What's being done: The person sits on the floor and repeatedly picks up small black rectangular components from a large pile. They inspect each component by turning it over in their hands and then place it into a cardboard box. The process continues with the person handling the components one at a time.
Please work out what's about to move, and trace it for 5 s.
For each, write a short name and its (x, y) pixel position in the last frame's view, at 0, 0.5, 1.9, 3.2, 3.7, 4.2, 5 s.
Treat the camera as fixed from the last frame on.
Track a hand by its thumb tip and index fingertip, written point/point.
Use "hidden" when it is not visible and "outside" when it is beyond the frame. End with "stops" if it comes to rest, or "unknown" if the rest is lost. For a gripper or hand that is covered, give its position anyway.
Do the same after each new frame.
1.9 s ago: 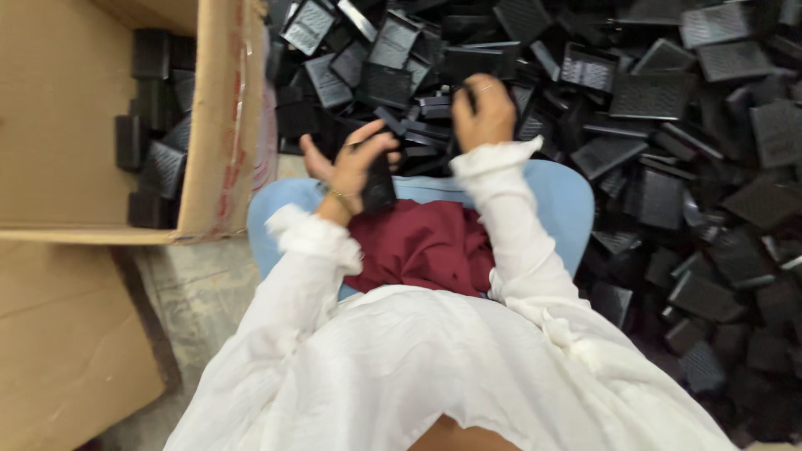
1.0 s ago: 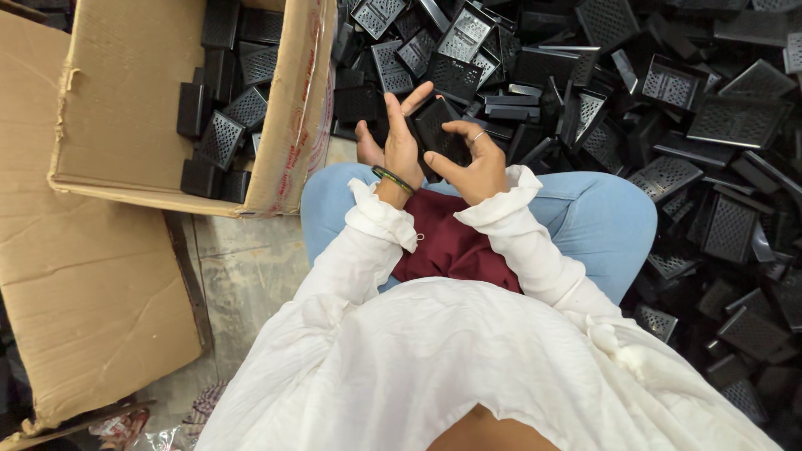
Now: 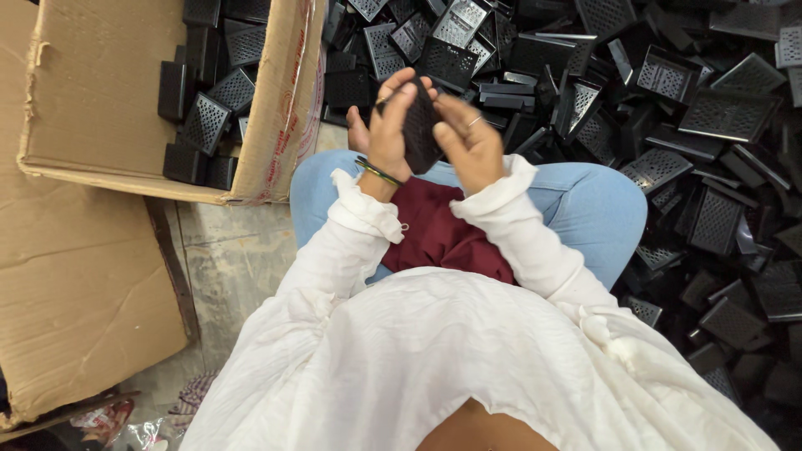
black plastic case: (417, 125) (360, 90) hidden hidden hidden hidden hidden
black plastic case: hidden hidden (456, 106) (407, 129) (396, 101) (161, 103) hidden
left hand: (408, 87)/(413, 70) (373, 112)/(350, 97) (435, 109)/(437, 115) (396, 95)/(403, 78) (388, 142)/(391, 144) (344, 122)/(366, 117) (405, 119)/(408, 116)
right hand: (436, 132)/(437, 107) (451, 136)/(460, 121) (463, 127)/(496, 93) (435, 144)/(429, 129) (440, 125)/(440, 110) (467, 56)/(470, 43) (495, 95)/(498, 74)

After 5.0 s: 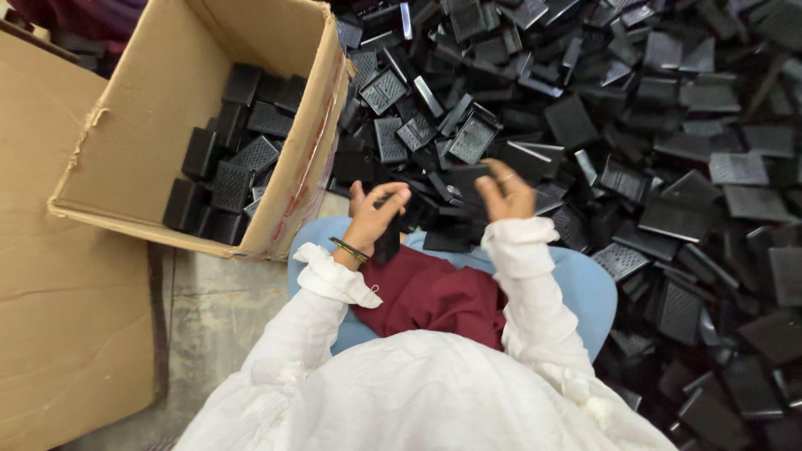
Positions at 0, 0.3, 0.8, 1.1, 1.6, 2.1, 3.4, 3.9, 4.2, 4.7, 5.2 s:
black plastic case: (387, 234) (431, 182) (425, 201) (416, 198) (391, 194) (192, 172) (192, 172) (192, 172) hidden hidden hidden
black plastic case: hidden hidden hidden hidden hidden (525, 173) (382, 216) (427, 189) (417, 205) (416, 203) (417, 196)
left hand: (402, 195)/(405, 193) (431, 179)/(435, 174) (374, 161)/(422, 155) (420, 185)/(416, 166) (390, 192)/(383, 177) (391, 187)/(389, 180) (388, 205)/(375, 181) (421, 186)/(425, 183) (379, 169)/(413, 164) (373, 171)/(416, 168) (419, 188)/(423, 164)
right hand: (483, 183)/(486, 166) (427, 201)/(456, 163) (417, 220)/(435, 188) (410, 225)/(424, 192) (438, 216)/(448, 196) (530, 188)/(532, 167) (528, 192)/(539, 184) (434, 212)/(472, 171) (426, 211)/(437, 181) (411, 235)/(429, 200) (412, 230)/(429, 192)

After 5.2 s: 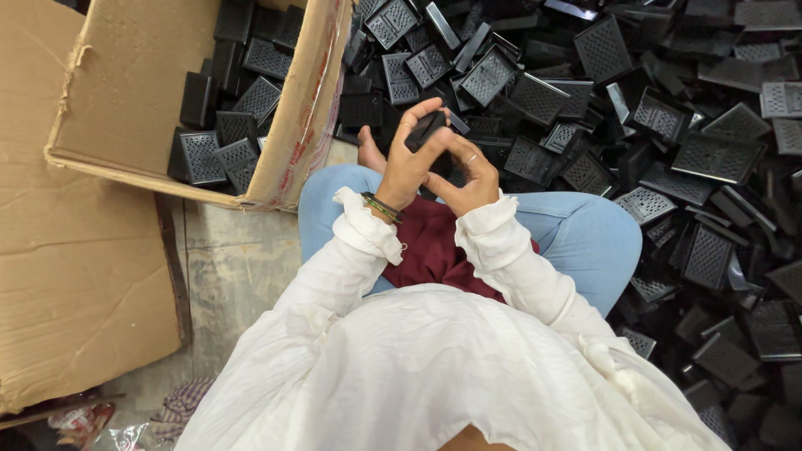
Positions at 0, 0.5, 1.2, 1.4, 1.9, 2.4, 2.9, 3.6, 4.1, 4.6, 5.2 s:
black plastic case: (430, 140) (422, 158) (332, 104) hidden hidden hidden hidden hidden hidden hidden hidden
black plastic case: hidden hidden hidden hidden (518, 95) (397, 175) (402, 144) (414, 133) (414, 122) hidden hidden
black perforated plastic lid: (538, 99) (538, 99) (538, 99) (538, 99) (535, 98) (533, 98) (447, 139) hidden hidden hidden hidden
left hand: (432, 130)/(436, 104) (428, 163)/(422, 104) (313, 93)/(325, 92) (284, 86)/(316, 85) (414, 140)/(412, 125) (394, 139)/(402, 126) (353, 99)/(402, 95) (422, 118)/(416, 87) (422, 146)/(419, 135) (417, 153)/(419, 141) (347, 124)/(374, 113)
right hand: (424, 177)/(443, 136) (450, 154)/(448, 129) (468, 131)/(478, 114) (510, 99)/(514, 85) (540, 107)/(538, 87) (520, 117)/(531, 82) (444, 162)/(453, 131) (423, 157)/(431, 126) (447, 148)/(455, 141) (507, 183)/(512, 173) (548, 122)/(553, 109)

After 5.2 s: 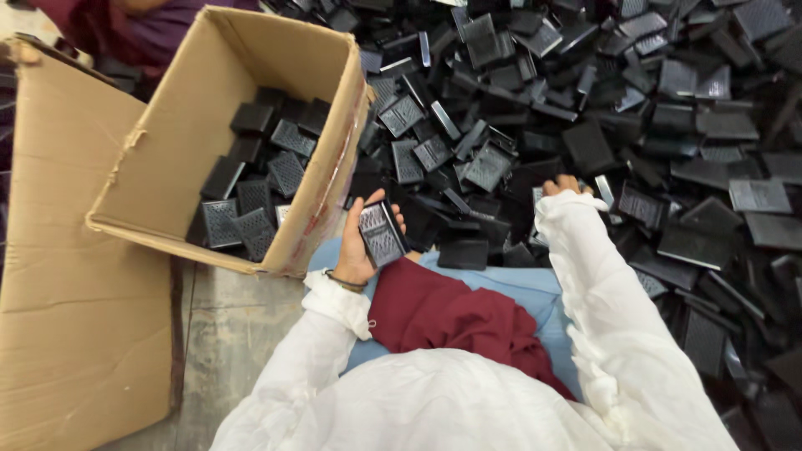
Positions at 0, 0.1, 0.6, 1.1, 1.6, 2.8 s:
black plastic case: (381, 233) (380, 234) (428, 223) (420, 230) (435, 198) hidden
left hand: (357, 198)/(383, 189) (348, 199)/(378, 194) (395, 190)/(424, 186) (417, 207)/(416, 188) (427, 235)/(428, 216) (448, 248)/(458, 219)
right hand: (541, 202)/(545, 190) (549, 204)/(556, 192) (420, 245)/(431, 215) (426, 237)/(436, 209) (458, 222)/(457, 207) (456, 249)/(475, 239)

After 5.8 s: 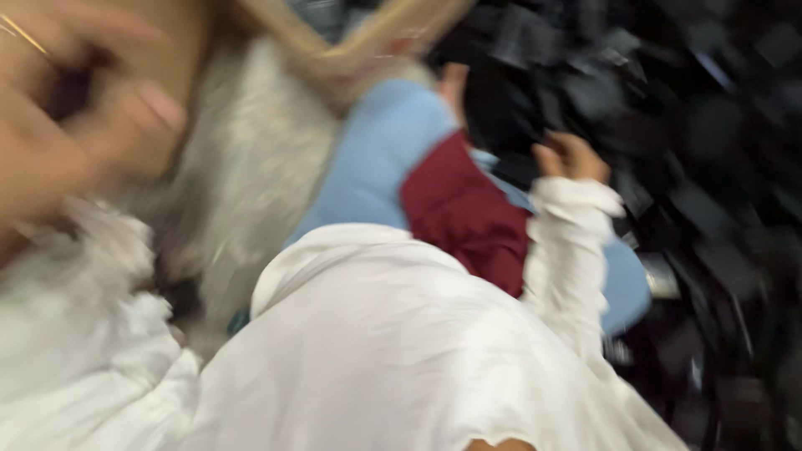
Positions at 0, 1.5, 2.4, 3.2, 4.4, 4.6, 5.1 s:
black plastic case: hidden (529, 134) (510, 135) (514, 118) hidden hidden hidden
black plastic case: hidden hidden hidden hidden (471, 122) (467, 124) (487, 136)
left hand: (256, 143)/(262, 77) (540, 127)/(540, 110) (506, 82)/(530, 102) (515, 128)/(521, 115) (480, 93)/(493, 82) (472, 77)/(491, 87) (498, 77)/(525, 113)
right hand: (539, 153)/(553, 141) (512, 151)/(539, 135) (494, 151)/(520, 127) (520, 149)/(524, 134) (569, 133)/(584, 124) (615, 152)/(631, 146) (575, 146)/(576, 140)

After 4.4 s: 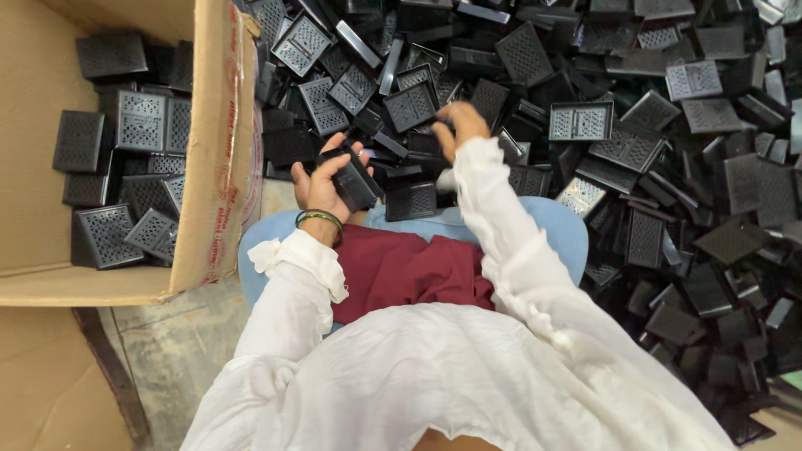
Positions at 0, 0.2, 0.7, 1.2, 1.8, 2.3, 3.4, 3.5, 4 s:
black plastic case: (352, 179) (351, 182) (372, 185) (376, 194) (366, 180) (367, 182) (372, 169) (374, 172) (381, 177)
left hand: (339, 155)/(343, 135) (322, 146)/(344, 139) (339, 139)/(386, 142) (375, 152)/(390, 143) (345, 136)/(369, 136) (370, 146)/(371, 138) (313, 131)/(362, 121) (309, 129)/(362, 119) (331, 150)/(361, 127)
right hand: (431, 129)/(437, 115) (480, 110)/(487, 97) (445, 136)/(442, 129) (404, 168)/(400, 161) (465, 89)/(492, 73) (460, 107)/(479, 104) (384, 199)/(392, 161) (382, 208)/(387, 171) (383, 210)/(389, 174)

